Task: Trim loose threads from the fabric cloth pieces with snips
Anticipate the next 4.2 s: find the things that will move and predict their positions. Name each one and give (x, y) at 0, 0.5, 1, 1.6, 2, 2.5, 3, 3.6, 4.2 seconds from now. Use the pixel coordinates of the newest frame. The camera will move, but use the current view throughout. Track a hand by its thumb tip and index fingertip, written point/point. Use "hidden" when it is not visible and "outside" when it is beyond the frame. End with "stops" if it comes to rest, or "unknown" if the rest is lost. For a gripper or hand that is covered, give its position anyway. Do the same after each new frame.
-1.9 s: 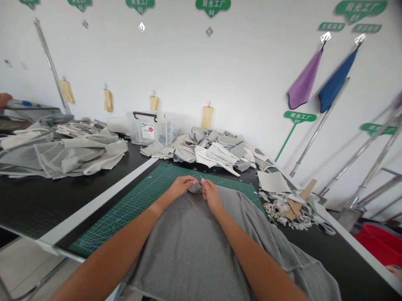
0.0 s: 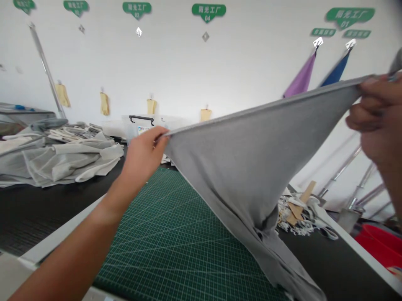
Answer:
grey cloth piece: (251, 171) (258, 189) (267, 214) (214, 246) (206, 252) (202, 264) (201, 264) (200, 260) (201, 261)
blue-handled thread snips: hidden hidden outside (255, 186) (205, 187) (204, 193) (207, 192) (202, 192) (202, 190)

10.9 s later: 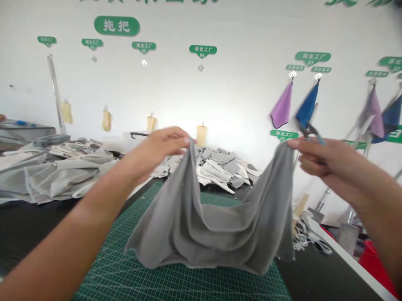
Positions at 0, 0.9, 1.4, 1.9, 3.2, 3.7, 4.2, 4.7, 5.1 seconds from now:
grey cloth piece: (220, 234) (204, 250) (204, 253) (220, 241) (103, 189) (100, 179) (96, 181) stops
blue-handled thread snips: hidden (223, 202) (225, 202) (262, 194) (226, 197) (215, 202) stops
off-white cloth piece: hidden (160, 171) (160, 171) (160, 171) (160, 171) (160, 171) (160, 171) (164, 167) (162, 155)
left hand: (191, 142)/(191, 145) (205, 198)/(207, 193) (218, 219)/(218, 201) (217, 234)/(221, 232) (117, 195)/(117, 196) (112, 181)/(105, 181) (136, 170)/(133, 169) (161, 167)/(161, 166) (163, 150)/(162, 150)

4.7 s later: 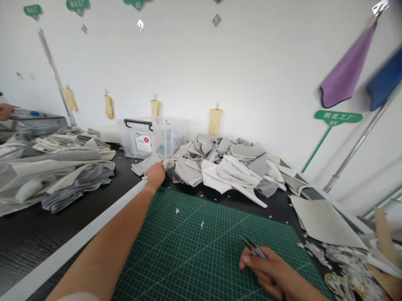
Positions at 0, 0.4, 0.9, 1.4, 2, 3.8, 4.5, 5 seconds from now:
blue-handled thread snips: (253, 247) (253, 249) (279, 290) outside outside hidden outside hidden
off-white cloth piece: (166, 166) (159, 153) (230, 276) outside (246, 289) outside outside hidden
left hand: (162, 168)/(162, 166) (157, 148)/(157, 147) (230, 260)/(233, 254) outside (205, 256)/(203, 257) outside unknown
right hand: (245, 253)/(242, 266) (245, 252)/(242, 262) (263, 293)/(256, 280) outside (295, 297)/outside unknown

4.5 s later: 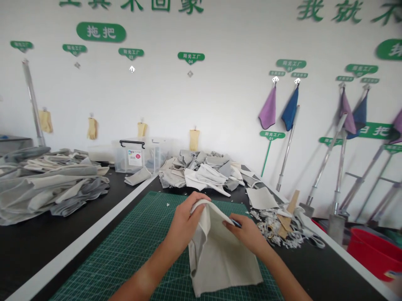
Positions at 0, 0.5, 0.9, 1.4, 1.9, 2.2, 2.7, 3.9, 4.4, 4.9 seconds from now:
blue-handled thread snips: (236, 222) (285, 234) (262, 238) (207, 208) (200, 216) (203, 213) (202, 213) (202, 215) (198, 215) (193, 215)
off-white cloth piece: (220, 251) (211, 246) (210, 258) (206, 257) (208, 269) (212, 268) (211, 268) (213, 268) (215, 275) (214, 278)
left hand: (203, 204)/(208, 203) (159, 186)/(165, 184) (179, 209)/(180, 210) (188, 210)/(188, 214) (193, 217)/(192, 223) (193, 216)/(195, 219) (193, 215)/(193, 220) (193, 216)/(192, 220) (191, 211)/(192, 216) (190, 212)/(191, 217)
right hand: (227, 222)/(233, 230) (277, 244)/(266, 232) (257, 242)/(257, 242) (202, 208)/(201, 210) (193, 216)/(191, 217) (196, 215)/(197, 217) stops

